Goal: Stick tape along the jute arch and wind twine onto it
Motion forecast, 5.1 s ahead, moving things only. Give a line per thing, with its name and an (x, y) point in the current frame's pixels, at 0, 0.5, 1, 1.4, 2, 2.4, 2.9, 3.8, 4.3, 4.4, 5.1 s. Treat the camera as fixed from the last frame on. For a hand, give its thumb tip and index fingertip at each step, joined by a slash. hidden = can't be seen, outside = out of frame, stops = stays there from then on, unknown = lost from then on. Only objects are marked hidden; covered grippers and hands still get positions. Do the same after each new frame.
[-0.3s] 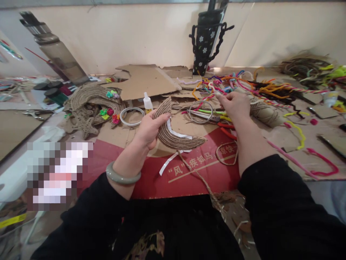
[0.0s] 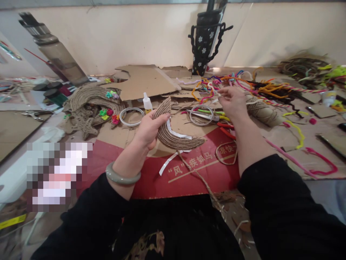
jute-covered crescent arch: (169, 136) (169, 137) (169, 138) (174, 142) (175, 142) (175, 137) (174, 135) (174, 122) stops
thin white tape roll: (202, 115) (201, 115) (212, 99) stops
left hand: (173, 116)/(167, 113) (174, 116)/(168, 113) (175, 118)/(168, 116) (186, 122)/(180, 119) (188, 123)/(183, 123) (186, 123)/(180, 121) (186, 122)/(178, 121) (183, 123)/(177, 120) stops
right hand: (219, 97)/(215, 93) (207, 108)/(204, 105) (218, 90)/(215, 91) (175, 120)/(182, 124) (185, 113)/(184, 121) (184, 110)/(188, 116) (179, 120)/(181, 122) (182, 119)/(184, 121) (179, 123)/(180, 123) stops

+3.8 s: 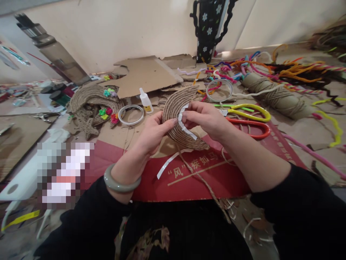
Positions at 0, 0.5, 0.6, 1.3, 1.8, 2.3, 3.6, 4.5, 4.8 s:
jute-covered crescent arch: (172, 120) (173, 118) (173, 118) (172, 118) (171, 116) (169, 114) (167, 106) (168, 103) (170, 105)
right hand: (181, 116)/(184, 118) (179, 120)/(180, 121) (180, 120)/(181, 121) (179, 122)/(180, 123) (180, 125)/(181, 126) (178, 128)/(180, 128) (176, 126)/(179, 126) (181, 123)/(182, 125) (180, 119)/(184, 123)

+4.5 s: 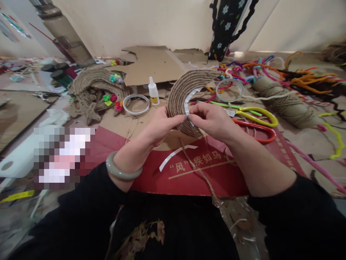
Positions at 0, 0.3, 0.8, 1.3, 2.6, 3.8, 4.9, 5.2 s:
jute-covered crescent arch: (178, 95) (180, 98) (182, 101) (182, 101) (181, 91) (187, 92) (184, 97) (182, 100)
left hand: (191, 118)/(186, 112) (191, 120)/(187, 113) (192, 123)/(189, 117) (190, 124)/(189, 117) (192, 121)/(188, 116) (192, 124)/(190, 117) (194, 119)/(188, 114) (194, 118)/(187, 113)
right hand: (188, 117)/(189, 120) (188, 114)/(191, 118) (189, 110)/(192, 116) (187, 109)/(191, 114) (189, 120)/(190, 122) (187, 116)/(192, 117) (189, 107)/(195, 114) (187, 109)/(191, 117)

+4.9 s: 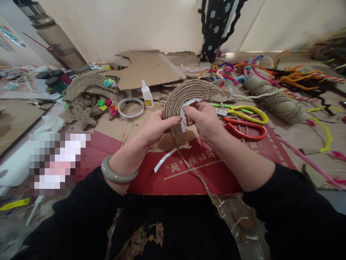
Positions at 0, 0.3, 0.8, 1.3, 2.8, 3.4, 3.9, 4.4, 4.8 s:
jute-covered crescent arch: (176, 99) (173, 102) (173, 103) (173, 101) (171, 99) (168, 99) (170, 99) (170, 100) (172, 103)
left hand: (186, 120)/(181, 115) (186, 119)/(179, 115) (187, 120)/(180, 116) (184, 119)/(177, 114) (182, 117)/(176, 112) (180, 114)/(176, 110) (180, 115)/(176, 111) (180, 115)/(176, 112) (183, 119)/(177, 114)
right hand: (182, 109)/(187, 115) (179, 111)/(183, 118) (180, 112)/(184, 120) (185, 103)/(190, 119) (189, 93)/(194, 107) (197, 82)/(199, 99) (212, 74)/(214, 86) (180, 104)/(185, 110) (187, 101)/(188, 108)

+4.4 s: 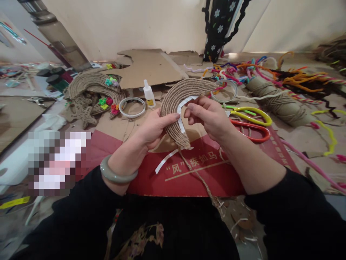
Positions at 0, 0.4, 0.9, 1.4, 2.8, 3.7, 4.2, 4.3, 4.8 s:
jute-covered crescent arch: (172, 100) (174, 103) (175, 103) (175, 103) (175, 99) (177, 89) (188, 78) (201, 75) (234, 86)
left hand: (183, 115)/(178, 112) (186, 120)/(180, 114) (187, 120)/(181, 114) (191, 121)/(182, 115) (184, 116)/(179, 111) (183, 114)/(176, 111) (187, 116)/(181, 112) (188, 118)/(184, 113) (192, 127)/(190, 132)
right hand: (183, 105)/(188, 110) (189, 101)/(191, 108) (186, 105)/(189, 114) (182, 111)/(188, 119) (180, 116)/(183, 119) (181, 120)/(185, 124) (184, 106)/(186, 110) (190, 101)/(187, 100) (207, 107)/(196, 85)

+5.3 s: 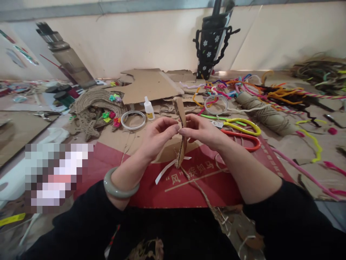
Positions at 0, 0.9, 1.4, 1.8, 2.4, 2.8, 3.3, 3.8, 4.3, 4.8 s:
jute-covered crescent arch: (183, 130) (177, 122) (172, 126) (167, 121) (169, 122) (169, 122) (168, 123) (169, 123) (170, 124) (171, 120)
left hand: (183, 125)/(176, 126) (184, 130)/(178, 129) (186, 134)/(180, 130) (182, 126)/(176, 123) (184, 128)/(179, 125) (184, 129)/(179, 126) (181, 127)/(178, 124) (185, 130)/(180, 125) (185, 130)/(180, 127) (168, 116)/(163, 114)
right hand: (173, 133)/(176, 124) (180, 136)/(182, 140) (183, 130)/(182, 133) (185, 124)/(180, 125) (183, 124)/(182, 129) (184, 124)/(183, 128) (187, 122)/(185, 125) (183, 125)/(182, 126) (186, 125)/(183, 129) (180, 120)/(186, 129)

